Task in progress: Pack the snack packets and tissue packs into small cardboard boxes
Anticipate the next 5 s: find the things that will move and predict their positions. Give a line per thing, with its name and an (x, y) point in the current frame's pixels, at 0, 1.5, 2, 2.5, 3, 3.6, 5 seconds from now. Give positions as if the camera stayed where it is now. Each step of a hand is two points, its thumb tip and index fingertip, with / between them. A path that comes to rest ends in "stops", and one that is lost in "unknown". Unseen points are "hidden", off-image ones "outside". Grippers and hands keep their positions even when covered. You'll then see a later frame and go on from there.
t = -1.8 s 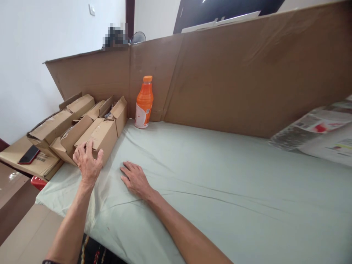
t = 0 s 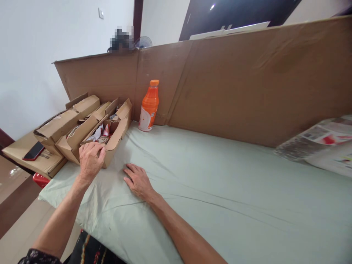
taped cardboard box: (103, 141) (99, 141) (96, 144) (98, 144) stops
white and red snack packet: hidden (104, 142) (99, 143) (108, 145) (109, 140) (108, 116) (156, 133)
pink and red snack packet: (106, 132) (106, 132) (106, 132) (106, 132) (106, 132) (106, 132) (105, 141)
left hand: (102, 147)/(104, 149) (105, 163)/(108, 152) (105, 166)/(107, 152) (106, 167)/(108, 154) (104, 166)/(107, 154) stops
right hand: (125, 177)/(122, 171) (132, 171)/(129, 172) (103, 145)/(101, 144) (112, 144)/(107, 146) (113, 134)/(111, 138) (120, 110)/(119, 111) (105, 141)/(101, 141)

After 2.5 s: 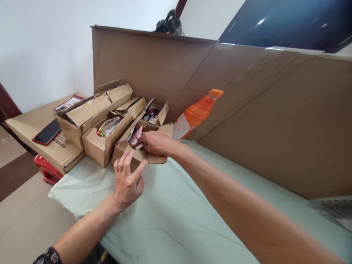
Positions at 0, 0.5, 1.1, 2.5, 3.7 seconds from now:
taped cardboard box: (137, 145) (139, 144) (143, 142) (141, 143) (148, 139)
white and red snack packet: (139, 146) (144, 141) (169, 115) (215, 153) (215, 153)
pink and red snack packet: (136, 136) (136, 136) (136, 136) (131, 139) (237, 170)
left hand: (136, 175)/(147, 161) (134, 172)/(145, 161) (131, 168)/(143, 159) (134, 170)/(144, 159) (148, 177)/(161, 167)
right hand: (145, 146)/(136, 146) (154, 137)/(146, 140) (197, 112)/(194, 112) (135, 140)/(128, 138) (267, 145)/(266, 145)

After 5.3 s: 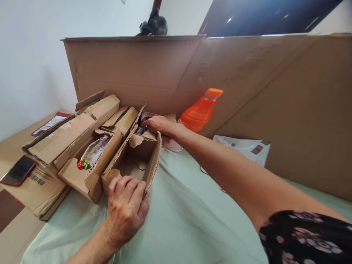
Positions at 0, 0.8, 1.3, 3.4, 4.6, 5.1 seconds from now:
bunch of white sachets: (143, 128) (197, 83) hidden (192, 174) stops
bunch of white and red sachets: hidden hidden hidden hidden (156, 114) (233, 124)
right hand: (151, 129)/(141, 128) (214, 80)/(201, 85) unknown

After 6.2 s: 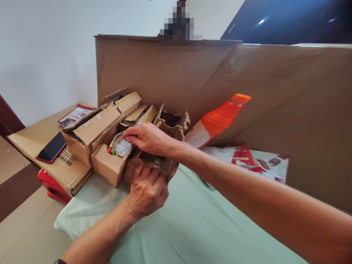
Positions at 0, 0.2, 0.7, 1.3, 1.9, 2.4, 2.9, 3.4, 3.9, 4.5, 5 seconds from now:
open cardboard box with notched flaps: (113, 158) (113, 158) (113, 158) (113, 158) (114, 157) (113, 151) (116, 148) (123, 152) (116, 154) stops
small narrow cardboard box: (141, 115) (141, 115) (141, 115) (141, 115) (141, 115) (141, 115) (141, 115) (141, 115) (146, 113) (151, 118) (147, 121)
clear snack bag with colourful print: (121, 148) (121, 148) (121, 148) (123, 150) (120, 148) (184, 74) (252, 122) (307, 161) stops
left hand: (165, 182)/(166, 178) (165, 182)/(166, 180) (164, 183)/(166, 182) (171, 194)/(177, 185) (122, 172)/(94, 152) (117, 173)/(91, 157) (116, 175)/(103, 159) (131, 135)/(134, 129) (147, 118)/(144, 112) (135, 124)/(137, 124) (135, 126)/(137, 125)
right hand: (128, 138)/(121, 139) (131, 147)/(116, 138) (124, 137)/(123, 140) (126, 140)/(122, 142) (125, 142)/(121, 143) (190, 89)/(198, 93) unknown

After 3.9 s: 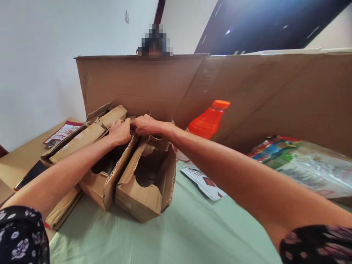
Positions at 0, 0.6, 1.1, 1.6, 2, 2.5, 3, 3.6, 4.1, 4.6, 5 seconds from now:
open cardboard box with notched flaps: (106, 175) (104, 176) (107, 177) (109, 178) (108, 177) (107, 178) (104, 181) (105, 179) (103, 176) (102, 180) (105, 182)
small narrow cardboard box: (132, 128) (138, 132) (135, 135) (136, 134) (135, 133) (135, 134) (136, 135) (138, 137) (135, 132) stops
purple tissue pack: hidden (135, 131) (130, 133) (130, 132) (130, 131) (129, 130) (128, 129) (138, 122) (182, 142) (264, 179) (264, 179)
left hand: (134, 133)/(131, 127) (123, 140)/(125, 139) (123, 142)/(126, 140) (125, 139)/(125, 138) (123, 138)/(122, 134) (124, 138)/(124, 137) (122, 141)/(124, 144) (118, 131)/(120, 117) (121, 137)/(122, 137) stops
right hand: (138, 131)/(132, 133) (139, 134)/(131, 129) (135, 139)/(123, 132) (129, 137)/(123, 135) (132, 133)/(123, 130) (133, 134)/(124, 130) (131, 134)/(125, 128) (139, 121)/(133, 114) unknown

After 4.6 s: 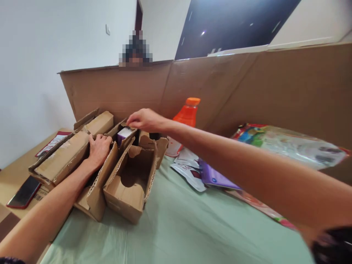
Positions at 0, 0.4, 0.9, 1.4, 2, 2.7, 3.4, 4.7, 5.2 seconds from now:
long worn cardboard box: (62, 160) (62, 160) (62, 160) (62, 160) (53, 173) (55, 174) (53, 174) (58, 164) (59, 156)
purple tissue pack: (125, 135) (123, 138) (124, 123) (222, 157) stops
bunch of red snack packets: hidden hidden hidden hidden (65, 162) (63, 173) (59, 173) hidden hidden
left hand: (110, 144)/(112, 145) (110, 146)/(112, 146) (110, 145)/(112, 145) (70, 159)/(71, 152) (60, 185)/(65, 182) (65, 186)/(68, 189) (54, 193)/(58, 191) (59, 195)/(27, 184) (50, 161)/(45, 144)
right hand: (132, 125)/(128, 127) (123, 139)/(118, 137) (136, 123)/(127, 114) unknown

